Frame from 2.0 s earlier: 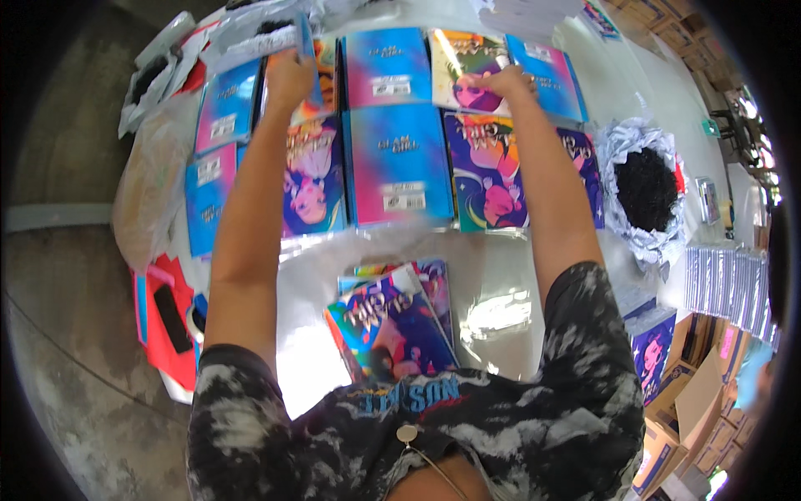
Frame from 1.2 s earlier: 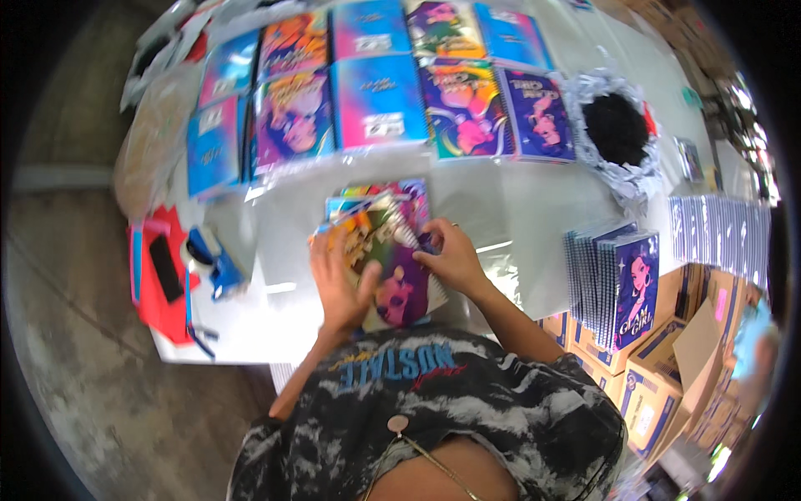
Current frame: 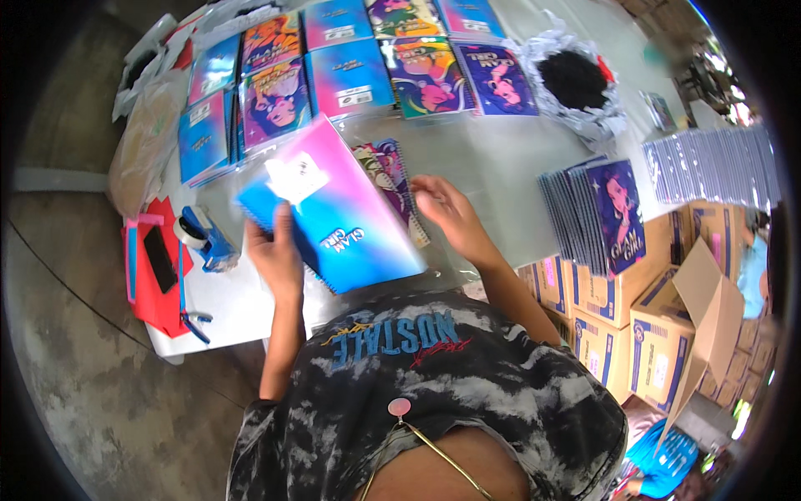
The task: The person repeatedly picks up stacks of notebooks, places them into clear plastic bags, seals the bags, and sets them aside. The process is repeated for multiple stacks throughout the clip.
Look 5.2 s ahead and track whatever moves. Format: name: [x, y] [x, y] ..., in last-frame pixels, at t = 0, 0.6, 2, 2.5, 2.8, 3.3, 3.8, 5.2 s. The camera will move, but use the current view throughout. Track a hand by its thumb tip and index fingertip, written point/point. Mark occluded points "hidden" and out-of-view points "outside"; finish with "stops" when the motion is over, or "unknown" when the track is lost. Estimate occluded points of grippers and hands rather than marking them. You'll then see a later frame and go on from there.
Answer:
blue and pink spiral notebook: [333, 207] [375, 223] hidden hidden hidden hidden hidden hidden
bundle of assorted spiral notebooks: [376, 200] [369, 203] [387, 234] [392, 241] [385, 243] [375, 237] [380, 238] [366, 194]
clear plastic wrapping sheet: [432, 169] [432, 169] [432, 169] [432, 169] [432, 169] [432, 169] [432, 169] [383, 215]
left hand: [286, 208]/[270, 202] [341, 213]/[324, 200] [374, 288]/[328, 229] [373, 293]/[332, 229] [368, 285]/[331, 220] [344, 270]/[314, 223] [364, 266]/[344, 238] [297, 220]/[279, 218]
right hand: [414, 204]/[415, 179] [377, 217]/[385, 179] [421, 265]/[445, 214] [416, 272]/[439, 220] [421, 279]/[416, 199] [403, 268]/[418, 206] [408, 250]/[420, 205] [467, 182]/[476, 174]

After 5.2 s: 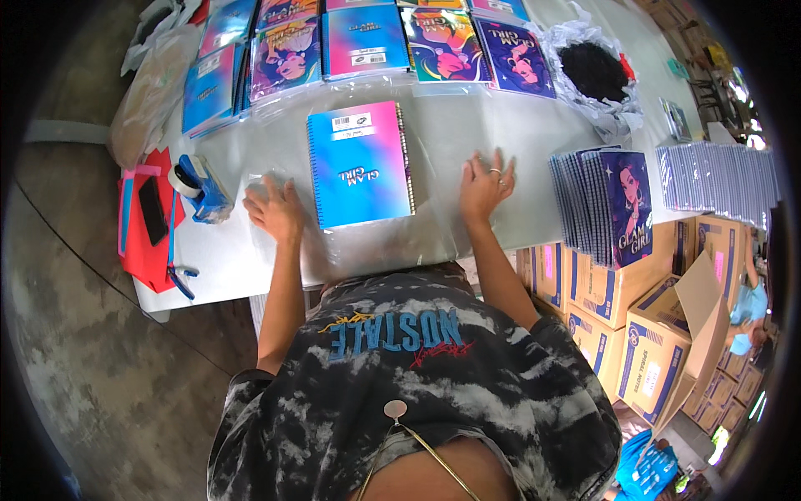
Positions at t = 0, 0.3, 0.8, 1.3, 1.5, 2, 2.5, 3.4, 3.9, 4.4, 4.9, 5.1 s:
bundle of assorted spiral notebooks: [360, 165] [360, 165] [360, 165] [367, 167] [366, 175] [362, 180] [358, 174] [374, 172] [379, 168] [377, 170] [365, 172] [370, 173]
clear plastic wrapping sheet: [376, 188] [381, 186] [381, 184] [373, 172] [367, 172] [365, 170] [369, 166] [367, 175] [367, 176] [365, 179] [361, 177] [367, 175]
left hand: [285, 184]/[266, 181] [295, 173]/[284, 178] [282, 175]/[279, 186] [368, 167]/[365, 174] [391, 193]/[386, 149] [341, 44]/[328, 49] [320, 139]/[304, 123] [412, 248]/[423, 234] [185, 193]/[196, 199] [194, 245]/[195, 247] [312, 177]/[287, 172] [335, 162]/[324, 151]
right hand: [470, 163]/[481, 157] [461, 158]/[466, 152] [467, 150]/[464, 155] [390, 159]/[392, 167] [372, 172]/[375, 175] [363, 181]/[376, 185] [362, 174]/[374, 179] [374, 187]/[373, 192] [377, 183]/[355, 148] [378, 186]/[356, 128] [370, 172]/[385, 95] [391, 145]/[402, 117]

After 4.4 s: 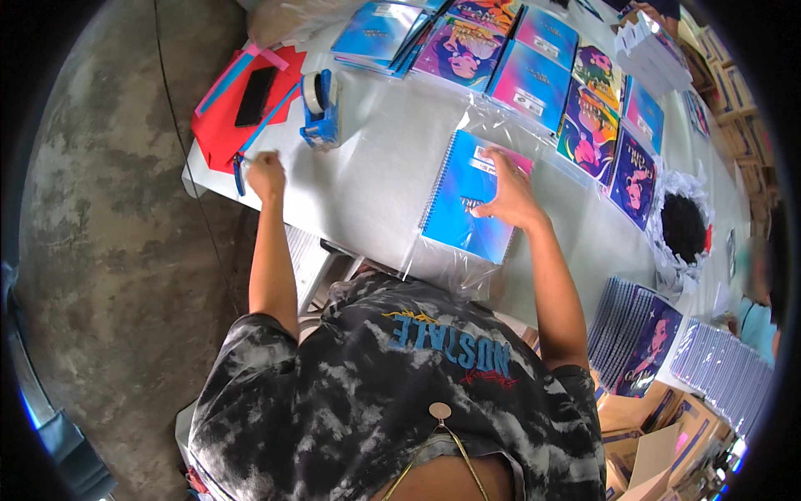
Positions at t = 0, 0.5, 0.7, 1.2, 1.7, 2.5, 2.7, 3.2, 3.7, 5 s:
bundle of assorted spiral notebooks: [477, 197] [469, 193] [474, 197] [493, 166] [492, 165] [494, 164] [499, 162] [509, 165] [511, 162] [497, 159]
clear plastic wrapping sheet: [476, 200] [470, 195] [476, 197] [492, 172] [492, 171] [497, 162] [502, 160] [511, 169] [511, 165] [491, 164]
left hand: [276, 153]/[276, 156] [426, 167]/[403, 147] [458, 169]/[448, 152] [439, 69]/[458, 47] [385, 101]/[388, 45] [464, 168]/[443, 114] [476, 175]/[482, 154] [493, 133]/[482, 69] [506, 147]/[515, 133] [450, 142]/[455, 172]
right hand: [478, 212]/[489, 153] [478, 195]/[527, 143] [514, 187]/[528, 168] [511, 179]/[560, 152] [512, 171]/[564, 161] [520, 165]/[570, 164] [531, 161]/[568, 159] [487, 193]/[495, 166] [506, 183]/[508, 164] [504, 182]/[496, 189]

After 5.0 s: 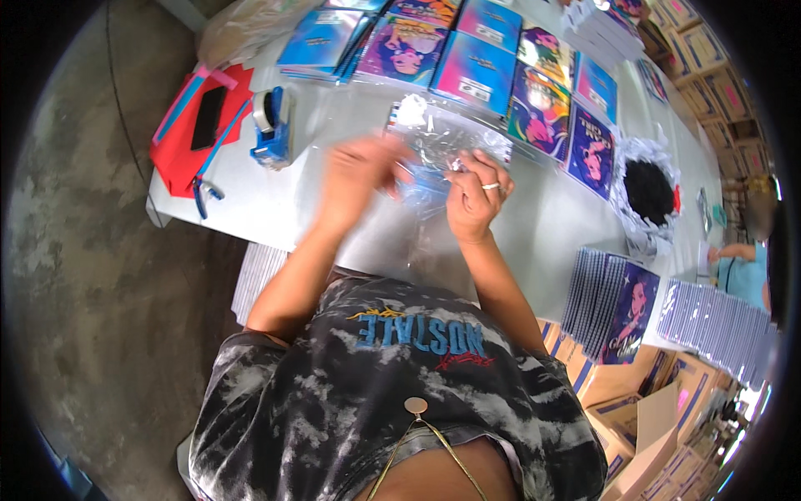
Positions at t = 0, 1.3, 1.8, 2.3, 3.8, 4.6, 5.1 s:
bundle of assorted spiral notebooks: [447, 148] [441, 152] [432, 144] [438, 134] [426, 132] [431, 138] [403, 152]
clear plastic wrapping sheet: [441, 153] [443, 143] [433, 140] [442, 130] [424, 137] [429, 143] [402, 157]
left hand: [395, 135]/[404, 165] [415, 64]/[400, 70] [392, 142]/[378, 109] [422, 154]/[424, 133] [390, 186]/[407, 189] [278, 112]/[290, 123] [380, 190]/[363, 202]
right hand: [456, 169]/[449, 176] [504, 83]/[499, 100] [403, 207]/[408, 175] [481, 159]/[511, 135] [441, 154]/[436, 154] [439, 157]/[442, 165] [422, 179]/[430, 92]

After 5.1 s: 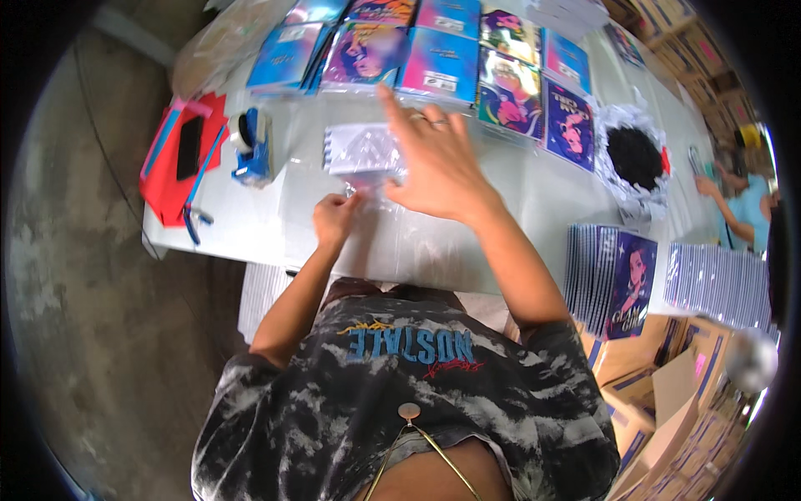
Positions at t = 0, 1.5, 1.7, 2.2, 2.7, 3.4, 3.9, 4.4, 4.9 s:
stack of wrapped purple notebook packs: [612, 281] [650, 277] [676, 282] stops
lime and pink notebook with blue back: [439, 65] [439, 65] [439, 65] [439, 65] [439, 65] [430, 64] outside [405, 175] [405, 175]
dark purple notebook with blue back: [569, 124] [569, 124] [569, 124] [569, 124] [569, 124] [587, 127] [467, 154] [406, 194] hidden
violet notebook with blue-haired girl: [364, 56] [364, 56] [364, 56] [364, 56] [364, 56] [364, 56] [364, 56] [361, 46] [369, 8]
rainbow cover spiral notebook: [509, 93] [509, 93] [509, 93] [509, 93] [509, 93] [509, 93] [509, 93] [512, 96] [469, 93]
left hand: [362, 193]/[347, 207] [630, 248]/[605, 231] [660, 252]/[636, 235] [643, 253]/[627, 244] [363, 173]/[349, 146] [456, 99]/[444, 62] [254, 52]/[266, 39] [383, 67]/[373, 49] [359, 3]/outside
right hand: [393, 176]/[385, 90] [592, 289]/[604, 305] [603, 282]/[607, 317] [606, 278]/[618, 308] [501, 243]/[527, 228] [575, 140]/[602, 145] [504, 166]/[492, 154] [520, 103]/[556, 100] [494, 105]/[502, 97]

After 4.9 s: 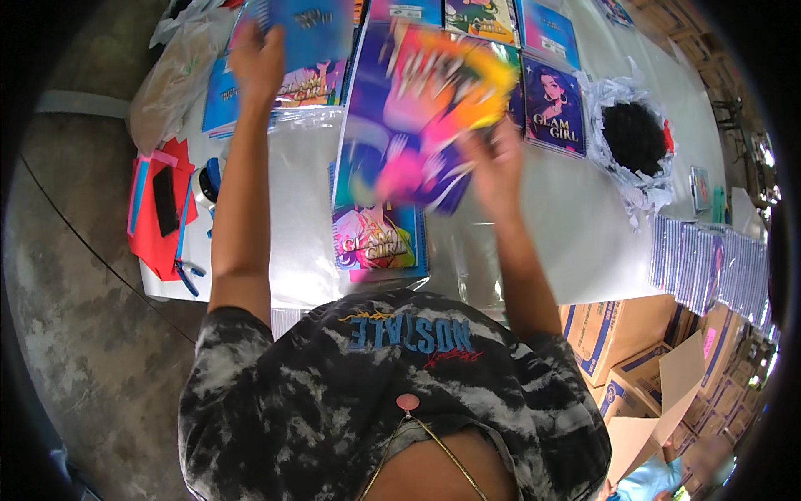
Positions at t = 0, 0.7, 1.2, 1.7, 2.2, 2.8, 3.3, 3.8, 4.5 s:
violet notebook with blue-haired girl: [300, 28] [368, 237] [368, 237] hidden hidden hidden hidden hidden hidden
blue notebook with pink-haired girl: [225, 94] [229, 97] [90, 182] [372, 237] [355, 235] [355, 235] hidden hidden hidden
spiral notebook with blue and pink back: [393, 69] [395, 68] [378, 141] [398, 211] [398, 211] [398, 211] hidden hidden hidden
red notebook with blue back: [260, 19] [260, 19] [260, 19] [260, 19] [257, 17] [265, 8] [373, 231] [371, 232] [365, 234]
left hand: [284, 31]/[284, 22] [226, 101]/[195, 102] [167, 142]/[160, 125] [321, 223]/[341, 203] [283, 23]/[277, 7] outside [403, 239]/[426, 231] [395, 232]/[414, 225] [346, 7]/outside
right hand: [458, 127]/[468, 110] [346, 75]/[394, 47] [421, 141]/[421, 131] [455, 214]/[460, 201] [556, 97]/[560, 92] [504, 91]/[535, 72] [601, 170]/[622, 173] [666, 277]/[671, 294] [683, 197]/[696, 246]

